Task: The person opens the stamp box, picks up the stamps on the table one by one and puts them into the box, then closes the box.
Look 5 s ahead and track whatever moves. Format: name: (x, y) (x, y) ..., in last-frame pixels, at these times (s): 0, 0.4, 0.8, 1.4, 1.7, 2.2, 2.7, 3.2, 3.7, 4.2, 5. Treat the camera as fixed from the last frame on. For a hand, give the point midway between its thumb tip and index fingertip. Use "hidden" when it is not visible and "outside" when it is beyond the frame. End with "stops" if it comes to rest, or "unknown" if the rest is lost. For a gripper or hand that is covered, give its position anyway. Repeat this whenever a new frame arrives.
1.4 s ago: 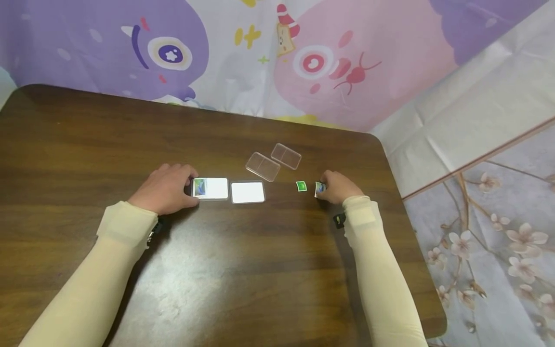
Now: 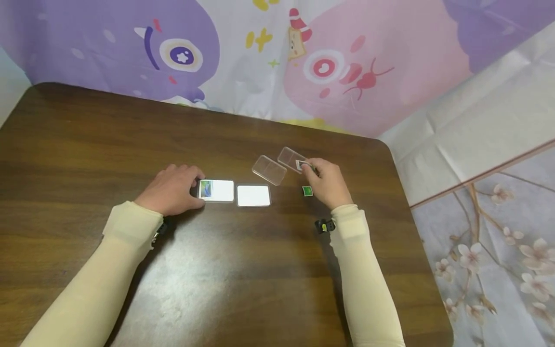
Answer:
blue landscape stamp: (302, 165) (272, 163) (265, 162) (259, 165) (257, 169) (252, 173) (243, 180) (225, 187) stops
right hand: (298, 167) (272, 160) (262, 164) (262, 166) (260, 168) (255, 170) (245, 178) (229, 183) (227, 181) (227, 198) (222, 200)

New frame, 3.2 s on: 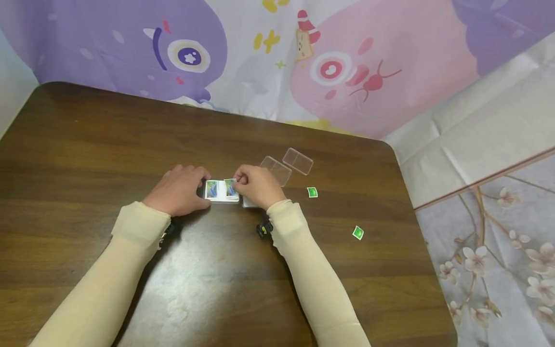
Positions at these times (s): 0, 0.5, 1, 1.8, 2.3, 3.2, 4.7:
white-lined stamp box: (222, 191) (222, 191) (222, 191) (222, 191) (222, 191) (222, 191) (204, 181)
blue landscape stamp: (212, 189) (212, 189) (212, 189) (212, 189) (212, 189) (213, 189) (194, 180)
blue landscape stamp: (231, 188) (231, 189) (230, 190) (229, 189) (229, 189) (229, 189) (211, 179)
left hand: (209, 189) (209, 189) (209, 190) (209, 189) (209, 189) (211, 189) (197, 178)
right hand: (235, 184) (233, 182) (232, 199) (228, 201) (227, 199) (265, 176) (267, 176)

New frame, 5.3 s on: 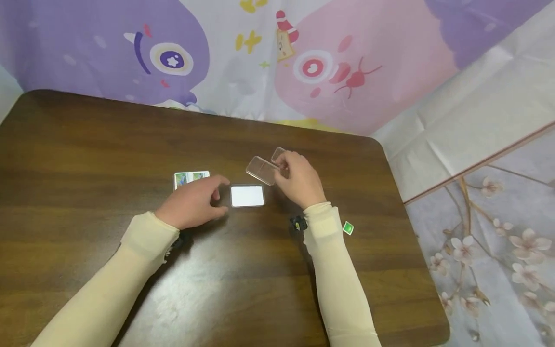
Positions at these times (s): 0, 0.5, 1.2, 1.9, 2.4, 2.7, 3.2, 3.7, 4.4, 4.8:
small green stamp: hidden (301, 190) (301, 189) (303, 191) (299, 175) (291, 168) (286, 161) (258, 179) (239, 197) (239, 196)
right hand: (274, 169) (300, 185) (297, 186) (298, 190) (292, 178) (286, 166) (282, 164) (259, 179) (239, 193) (240, 192)

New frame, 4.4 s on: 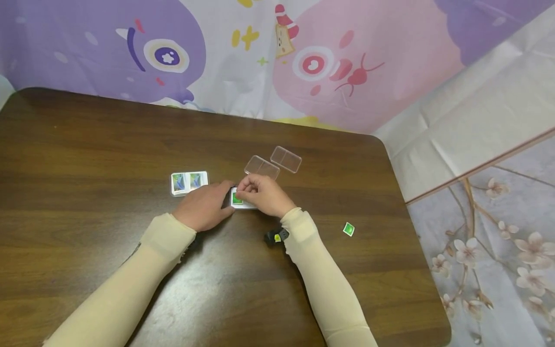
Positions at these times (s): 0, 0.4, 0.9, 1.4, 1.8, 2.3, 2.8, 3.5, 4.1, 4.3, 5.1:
right hand: (237, 193) (238, 192) (240, 190) (235, 203) (234, 201) (243, 192) (287, 183) (345, 204) (343, 227) (344, 227) (346, 221)

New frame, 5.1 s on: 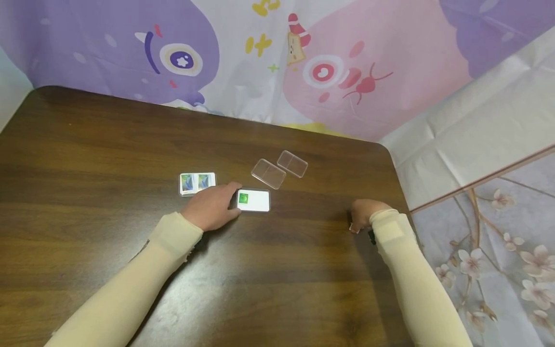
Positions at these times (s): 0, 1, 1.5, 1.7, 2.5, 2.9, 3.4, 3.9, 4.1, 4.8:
small green stamp: (354, 227) (299, 188) (279, 178) (280, 177) (267, 190) (260, 191) (263, 195) stops
right hand: (351, 226) (291, 189) (265, 184) (264, 179) (259, 191) (255, 192) (259, 194) stops

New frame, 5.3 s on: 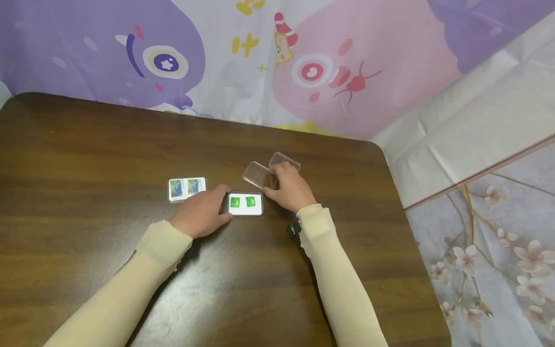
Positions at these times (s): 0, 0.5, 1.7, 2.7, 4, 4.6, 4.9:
white-lined stamp box: (245, 203) (245, 203) (245, 203) (245, 203) (246, 204) (254, 200) (269, 195)
clear plastic lid: (259, 175) (261, 176) (266, 177) (246, 201) (247, 204) (255, 200) (269, 194)
small green stamp: (235, 202) (235, 202) (235, 202) (235, 202) (237, 203) (245, 198) (261, 192)
small green stamp: (251, 201) (251, 201) (251, 201) (251, 201) (252, 204) (261, 200) (276, 193)
left hand: (230, 201) (230, 202) (230, 202) (231, 200) (232, 203) (229, 200) (206, 186)
right hand: (265, 179) (265, 182) (269, 181) (251, 202) (251, 204) (259, 200) (272, 194)

